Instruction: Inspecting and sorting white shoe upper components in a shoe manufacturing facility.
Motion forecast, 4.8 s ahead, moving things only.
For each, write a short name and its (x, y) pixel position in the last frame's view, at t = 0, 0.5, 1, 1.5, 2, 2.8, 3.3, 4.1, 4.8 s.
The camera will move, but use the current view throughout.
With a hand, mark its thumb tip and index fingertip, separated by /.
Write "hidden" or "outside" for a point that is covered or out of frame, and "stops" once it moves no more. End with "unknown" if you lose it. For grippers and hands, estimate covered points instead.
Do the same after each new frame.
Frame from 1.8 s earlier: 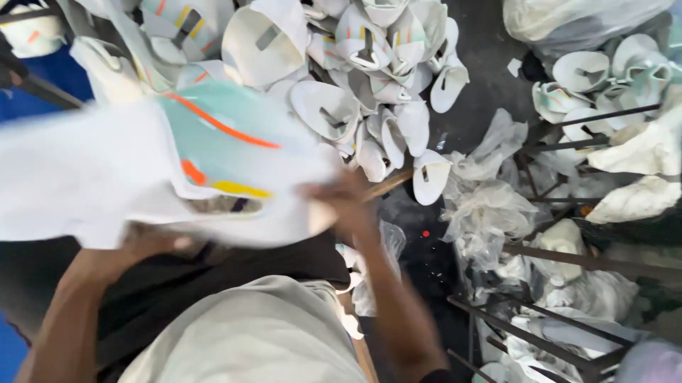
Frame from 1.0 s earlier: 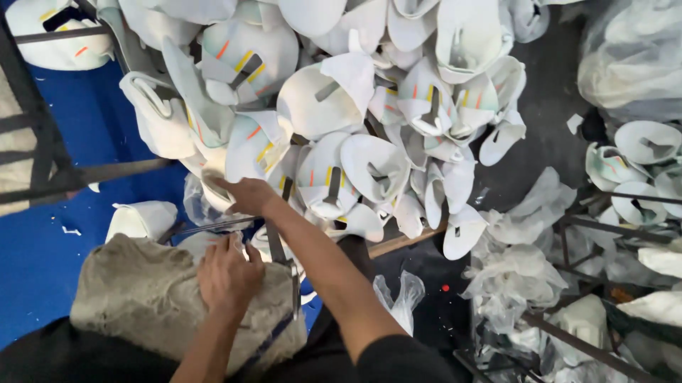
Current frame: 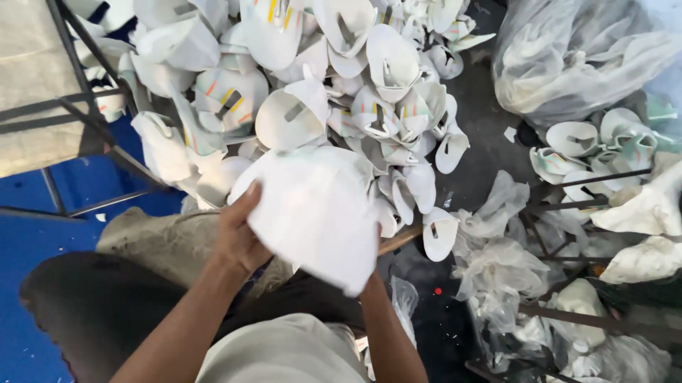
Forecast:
white and mint shoe upper with orange and yellow stripes: (311, 213) (262, 184) (215, 179) (213, 192) (199, 189) (231, 191) (218, 211) (216, 181) (226, 233)
left hand: (255, 185)/(282, 170) (307, 249)/(290, 204) (239, 223)/(231, 203) (248, 204)/(243, 192) (240, 217)/(235, 197) (251, 224)/(251, 220) (249, 268)/(250, 256) (228, 232)/(227, 215) (231, 305)/(238, 276)
right hand: (356, 203)/(358, 197) (314, 224)/(319, 216) (311, 163)/(319, 134) (285, 171)/(285, 184) (259, 173)/(263, 176) (294, 197)/(295, 183) (257, 226)/(262, 218) (269, 185)/(272, 195) (259, 238)/(269, 226)

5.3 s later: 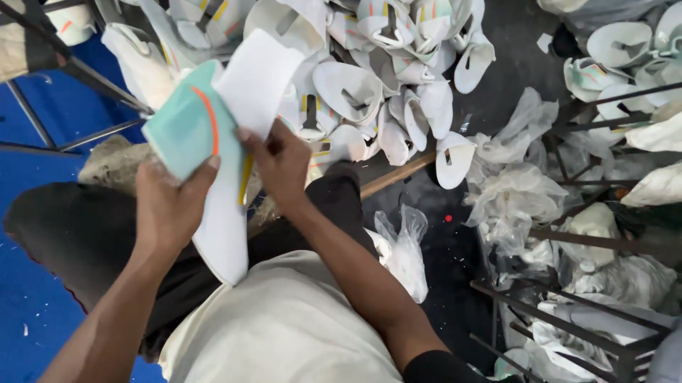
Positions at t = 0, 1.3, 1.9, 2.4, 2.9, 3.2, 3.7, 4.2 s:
white and mint shoe upper with orange and yellow stripes: (216, 144) (676, 145) hidden hidden hidden hidden hidden hidden
stool with beige cloth-covered seat: (123, 168) (123, 168) (205, 174) (193, 166) (202, 164) (198, 155) (204, 167) (170, 188)
left hand: (214, 161)/(210, 151) (142, 223)/(134, 205) (205, 136)/(183, 154) (211, 152)/(195, 176) (217, 138)/(200, 164) (229, 129)/(203, 132) (196, 153)/(167, 176) (177, 176)/(159, 187)
right hand: (243, 134)/(258, 141) (658, 162)/(651, 134) (245, 166)/(274, 156) (236, 173)/(256, 174) (254, 174)/(274, 174) (257, 162)/(278, 165) (258, 157)/(269, 156) (236, 196)/(247, 197)

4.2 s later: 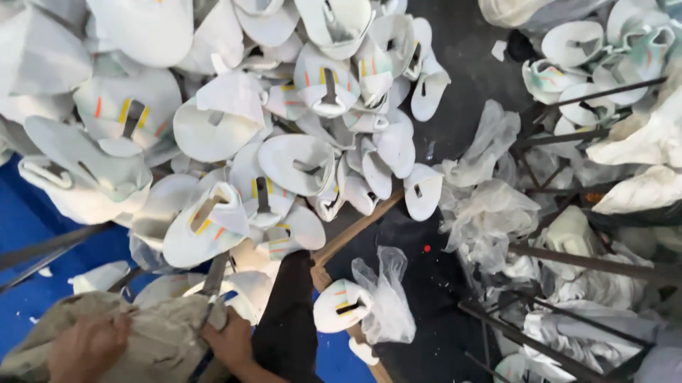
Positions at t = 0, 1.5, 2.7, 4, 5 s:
white and mint shoe upper with orange and yellow stripes: (208, 226) (221, 204) outside (163, 294) (205, 365)
stool with beige cloth-covered seat: (123, 338) (131, 361) stops
left hand: (136, 298)/(118, 312) (158, 283)/(139, 273) outside (220, 297)/(218, 275) (211, 380)/(211, 339)
right hand: (202, 321)/(217, 310) (267, 232)/(265, 211) outside (252, 235)/(258, 223) (291, 302)/(289, 276)

